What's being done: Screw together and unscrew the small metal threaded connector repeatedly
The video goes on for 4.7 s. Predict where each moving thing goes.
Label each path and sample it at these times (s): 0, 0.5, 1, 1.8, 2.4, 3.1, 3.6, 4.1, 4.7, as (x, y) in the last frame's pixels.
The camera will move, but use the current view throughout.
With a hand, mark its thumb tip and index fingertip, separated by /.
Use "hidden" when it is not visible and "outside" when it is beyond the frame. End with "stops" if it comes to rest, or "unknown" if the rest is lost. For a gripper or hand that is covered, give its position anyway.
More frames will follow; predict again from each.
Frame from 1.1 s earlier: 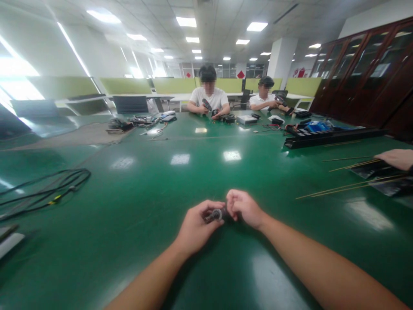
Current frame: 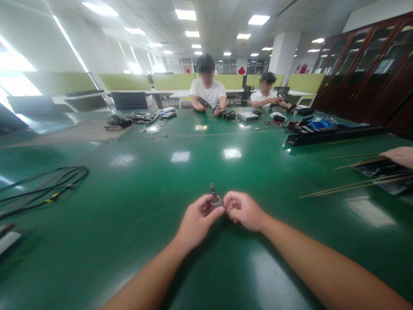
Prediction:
left hand: (224, 209)/(222, 201) (221, 209)/(220, 198) (221, 212)/(221, 201) (220, 212)/(218, 206) (220, 212)/(218, 206) (221, 212)/(219, 206) (219, 212)/(218, 206) (219, 212)/(216, 205) (216, 212)/(213, 201)
right hand: (231, 215)/(227, 209) (228, 214)/(223, 204) (228, 210)/(222, 200) (225, 212)/(222, 209) (224, 212)/(224, 209) (225, 212)/(225, 210) (224, 212)/(225, 209) (225, 210)/(226, 208) (226, 209)/(228, 206)

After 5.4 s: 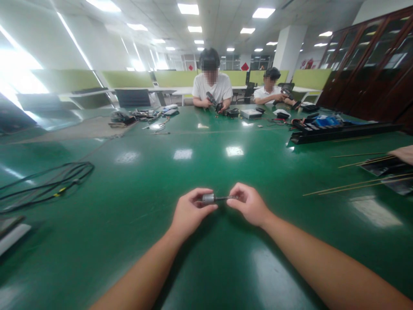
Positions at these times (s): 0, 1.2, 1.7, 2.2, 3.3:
right hand: (228, 202)/(232, 200) (241, 184)/(245, 194) (240, 184)/(244, 194) (225, 195)/(231, 207) (219, 206)/(225, 215)

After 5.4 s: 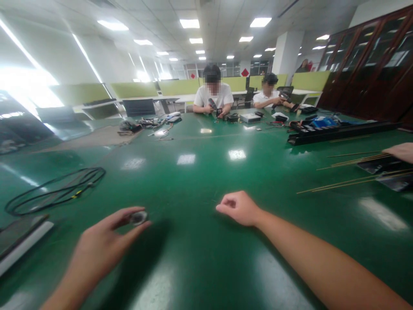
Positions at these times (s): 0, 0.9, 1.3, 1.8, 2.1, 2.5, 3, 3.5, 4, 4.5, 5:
small metal threaded connector: (137, 218) (218, 200) (216, 202) (215, 203) (216, 204) (216, 204) (217, 204) (216, 203) (216, 203) (214, 202) (212, 201)
left hand: (152, 219)/(146, 212) (224, 207)/(223, 202) (221, 206)/(223, 196) (219, 207)/(218, 200) (219, 206)/(218, 201) (219, 207)/(218, 201) (220, 207)/(218, 202) (220, 207)/(218, 201) (219, 206)/(218, 200) (218, 204)/(217, 199) (215, 204)/(215, 197)
right hand: (217, 208)/(224, 213) (226, 204)/(223, 196) (226, 208)/(222, 197) (226, 209)/(222, 200) (226, 208)/(222, 203) (224, 207)/(222, 204) (223, 207)/(222, 205) (224, 206)/(223, 205) (223, 207)/(224, 205) stops

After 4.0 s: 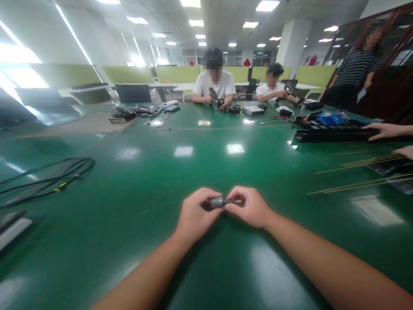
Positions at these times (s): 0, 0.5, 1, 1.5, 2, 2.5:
small metal threaded connector: (219, 202) (217, 201) (214, 199) (212, 197) (210, 196) (209, 196)
left hand: (222, 205)/(221, 199) (221, 204)/(220, 198) (218, 203)/(217, 195) (217, 202)/(216, 194) (214, 200)/(214, 192) (213, 200)/(212, 191)

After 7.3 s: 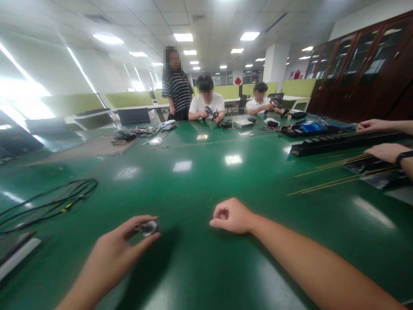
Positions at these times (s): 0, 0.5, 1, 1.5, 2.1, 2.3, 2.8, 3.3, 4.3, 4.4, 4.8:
small metal threaded connector: (148, 228) (213, 210) (210, 210) (211, 205) (211, 205) (209, 206) (210, 207) stops
left hand: (171, 232)/(168, 219) (220, 216)/(219, 206) (219, 215)/(216, 205) (219, 212)/(217, 204) (217, 210)/(215, 201) (213, 209)/(213, 200) (212, 211)/(213, 203) stops
right hand: (211, 224)/(217, 223) (220, 197)/(224, 210) (220, 197)/(223, 210) (217, 208)/(222, 212) (218, 210)/(219, 206) (219, 211)/(218, 203) (220, 212)/(216, 205) (219, 212)/(216, 206) (218, 212)/(216, 209) stops

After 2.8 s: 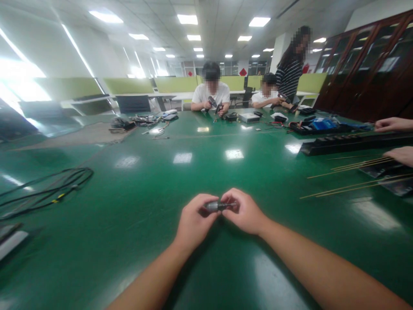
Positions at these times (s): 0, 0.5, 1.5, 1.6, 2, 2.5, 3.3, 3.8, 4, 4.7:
left hand: (217, 211)/(219, 203) (218, 211)/(219, 204) (218, 212)/(220, 205) (218, 212)/(220, 205) (219, 213)/(221, 205) (219, 213)/(221, 205) (218, 211)/(219, 202) (216, 210)/(216, 200) (214, 210)/(216, 200) (212, 208)/(212, 198)

